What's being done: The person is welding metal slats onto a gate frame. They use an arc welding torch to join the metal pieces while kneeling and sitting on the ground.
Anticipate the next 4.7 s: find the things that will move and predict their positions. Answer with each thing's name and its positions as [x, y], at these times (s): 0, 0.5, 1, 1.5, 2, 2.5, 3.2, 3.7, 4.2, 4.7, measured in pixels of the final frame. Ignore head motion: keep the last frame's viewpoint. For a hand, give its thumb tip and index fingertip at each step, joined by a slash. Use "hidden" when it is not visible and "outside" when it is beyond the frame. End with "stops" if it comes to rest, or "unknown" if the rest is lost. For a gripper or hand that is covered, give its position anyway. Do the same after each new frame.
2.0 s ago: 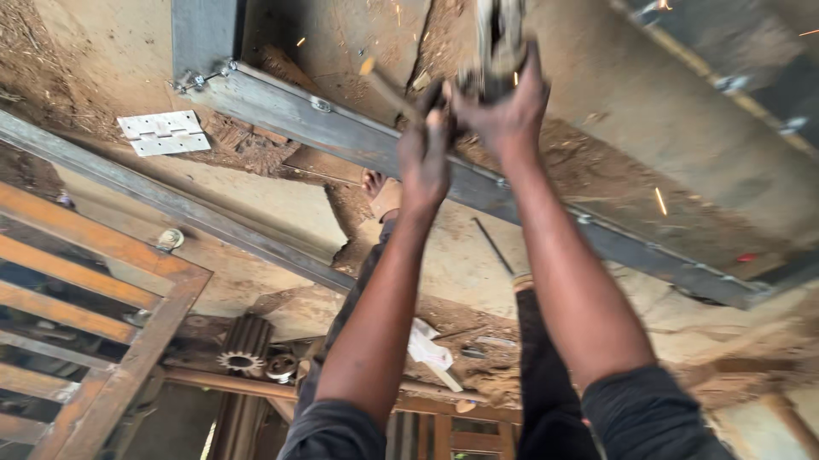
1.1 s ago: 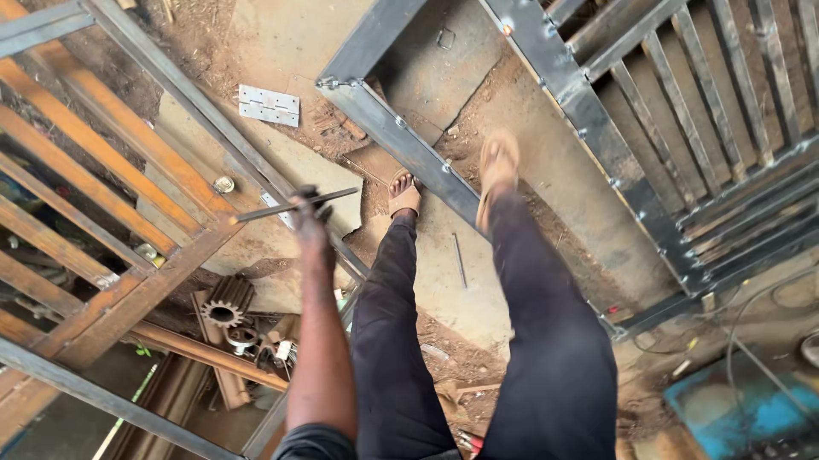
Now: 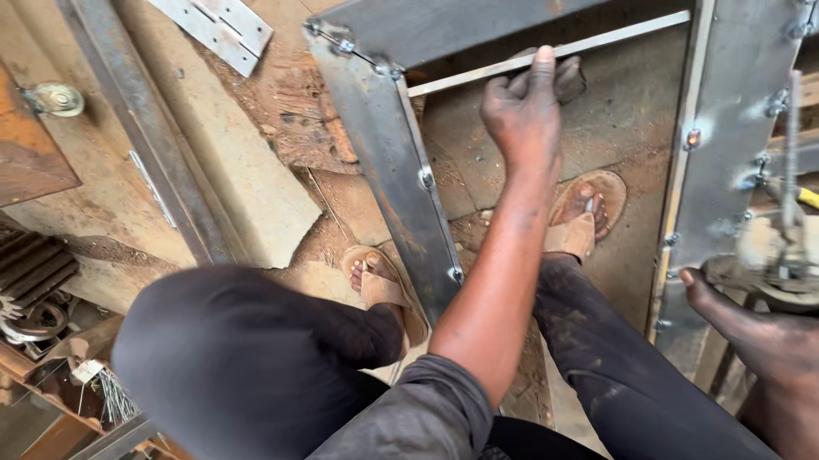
welding electrode holder: [781, 262] [783, 274] [746, 242] [731, 208] [703, 153] [699, 141] [700, 132] [695, 128] [694, 118] [692, 110]
thin metal slat: [548, 54] [558, 31] [555, 29] [548, 34] [550, 32] [549, 31] [552, 29] [547, 31] stops
left hand: [545, 52]/[537, 56] [555, 29]/[543, 43] [551, 27]/[547, 41] [549, 29]/[534, 49] [553, 27]/[554, 34] [552, 25]/[551, 33] [551, 24]/[553, 28] [550, 23]/[543, 30] stops
right hand: [690, 285]/[729, 260] [707, 282]/[728, 279] [670, 253]/[741, 230] [642, 218]/[761, 199] [625, 166]/[706, 138] [623, 159]/[712, 129] [619, 159]/[734, 130] [614, 149]/[693, 121] [619, 139]/[694, 115] [617, 133]/[690, 108]

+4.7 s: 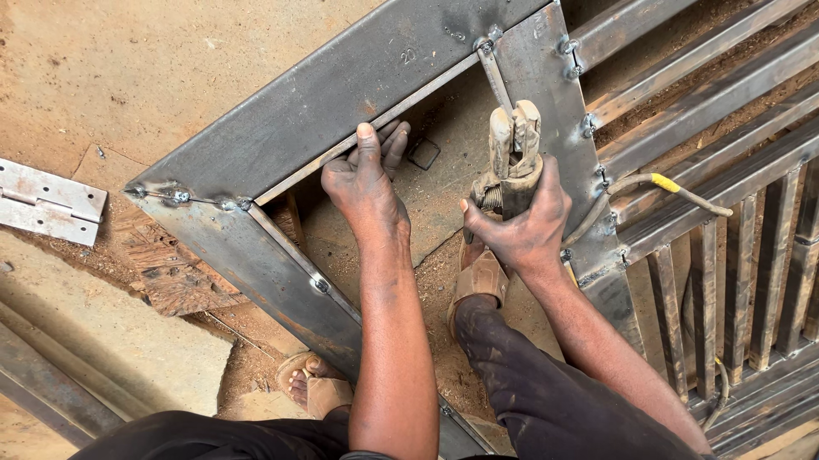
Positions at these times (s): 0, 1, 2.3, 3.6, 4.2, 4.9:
welding electrode holder: [514, 164] [514, 162] [550, 177] [387, 176] [333, 197] [319, 203]
left hand: [366, 127]/[369, 127] [366, 122]/[375, 120] [367, 122]/[367, 121] [387, 120]/[392, 137] [390, 120]/[398, 134] [392, 120]/[401, 136]
right hand: [465, 198]/[512, 163] [466, 199]/[512, 160] [478, 210]/[553, 156] [422, 244]/[372, 146] [379, 249]/[307, 164] [365, 259]/[297, 178]

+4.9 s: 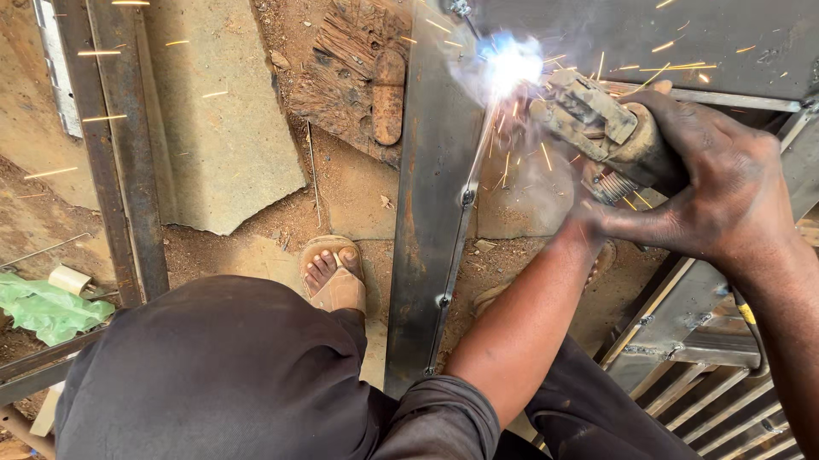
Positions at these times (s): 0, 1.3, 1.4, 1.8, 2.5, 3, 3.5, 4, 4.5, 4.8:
welding electrode holder: [614, 132] [734, 242] [716, 248] [697, 198] [707, 189] [711, 191] [713, 189] [716, 182] [641, 193] [651, 181]
left hand: [675, 106]/[648, 125] [643, 85]/[626, 94] [642, 85]/[629, 92] [638, 173]/[632, 175] [640, 196]/[639, 187] [647, 201]/[646, 183] [642, 197]/[643, 184] [642, 188]/[636, 191] [611, 245]/[608, 202] [592, 245]/[564, 223]
right hand: [588, 213]/[633, 94] [642, 257]/[738, 251] [635, 254]/[738, 251] [654, 213]/[746, 213] [662, 207]/[741, 209] [666, 204]/[739, 206] [672, 202]/[756, 200] [671, 194]/[751, 197] [604, 230]/[715, 195] [585, 228]/[655, 182]

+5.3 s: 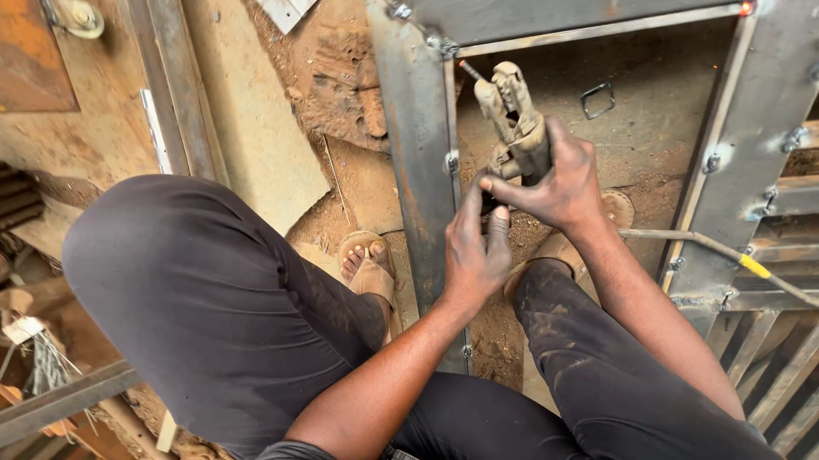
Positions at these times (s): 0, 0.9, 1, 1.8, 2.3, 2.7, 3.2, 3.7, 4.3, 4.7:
welding electrode holder: [522, 128] [508, 117] [507, 117] [508, 118] [537, 111] stops
left hand: [503, 209]/[480, 174] [508, 207]/[468, 164] [508, 208]/[468, 165] [505, 205]/[468, 164] [518, 212]/[480, 164] [527, 218]/[479, 162] stops
right hand: [482, 181]/[520, 134] [475, 164]/[506, 123] [474, 163]/[505, 124] [474, 163]/[506, 126] [490, 156]/[529, 108] [491, 150]/[522, 113] [489, 152]/[521, 116] [490, 151]/[523, 112] [490, 152]/[524, 109] [492, 149]/[521, 115]

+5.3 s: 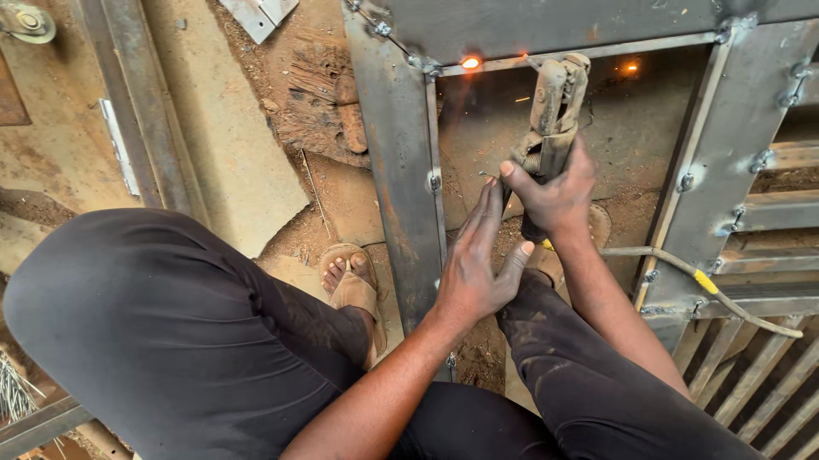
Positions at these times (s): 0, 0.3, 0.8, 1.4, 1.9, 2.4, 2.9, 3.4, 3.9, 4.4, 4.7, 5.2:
welding electrode holder: [553, 132] [554, 134] [556, 129] [556, 131] [554, 130] [616, 129] [613, 122] [614, 122] [615, 120] [644, 120] [659, 115] [654, 115]
left hand: [528, 245]/[490, 183] [530, 243]/[494, 181] [534, 241]/[494, 178] [535, 238]/[502, 176] [531, 240]/[501, 182] [552, 253]/[529, 182] [551, 254]/[533, 182] [557, 252]/[535, 179] [559, 252]/[532, 175] [568, 258]/[545, 176] [573, 261]/[551, 173] [573, 261]/[547, 174]
right hand: [506, 162]/[541, 129] [507, 162]/[540, 132] [509, 158]/[543, 127] [509, 161]/[547, 134] [508, 162]/[544, 136] [563, 146]/[604, 122] [561, 141]/[595, 116] [564, 141]/[596, 118] [566, 139]/[594, 121] [591, 130]/[621, 115] [602, 119]/[631, 108] [598, 121]/[627, 110]

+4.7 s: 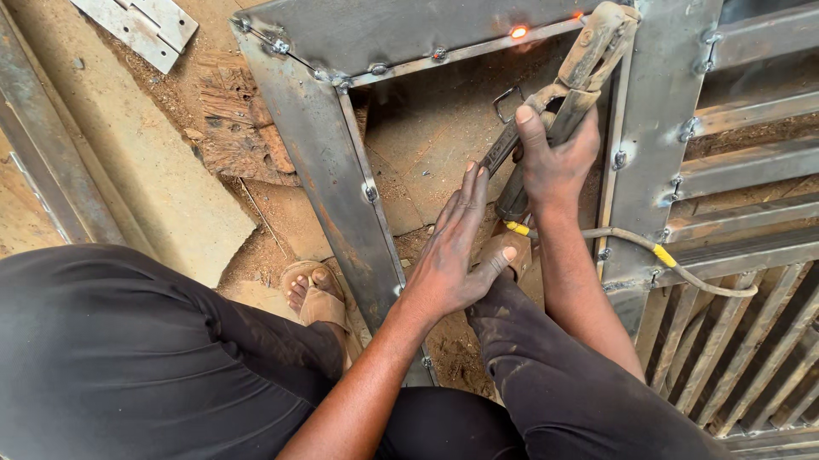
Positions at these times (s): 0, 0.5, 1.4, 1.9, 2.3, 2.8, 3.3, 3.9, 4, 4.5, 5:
welding electrode holder: [576, 96] [572, 96] [579, 97] [584, 99] [582, 100] [579, 97] [582, 96] [600, 124] [591, 136] [604, 129] [614, 90]
left hand: [513, 255]/[478, 169] [515, 254]/[477, 170] [528, 248]/[482, 168] [539, 265]/[503, 178] [537, 257]/[488, 168] [535, 257]/[503, 170] [533, 253]/[489, 162] [520, 234]/[497, 179] [521, 238]/[504, 194] [542, 265]/[528, 193] [520, 258]/[505, 191]
right hand: [521, 108]/[551, 91] [517, 110]/[548, 94] [576, 119]/[549, 119] [602, 113]/[551, 117] [588, 110]/[554, 102] [592, 109]/[557, 109] [587, 105]/[555, 104] [602, 151]/[580, 129] [586, 173]/[583, 143] [572, 162]/[595, 132] [561, 118]/[624, 91]

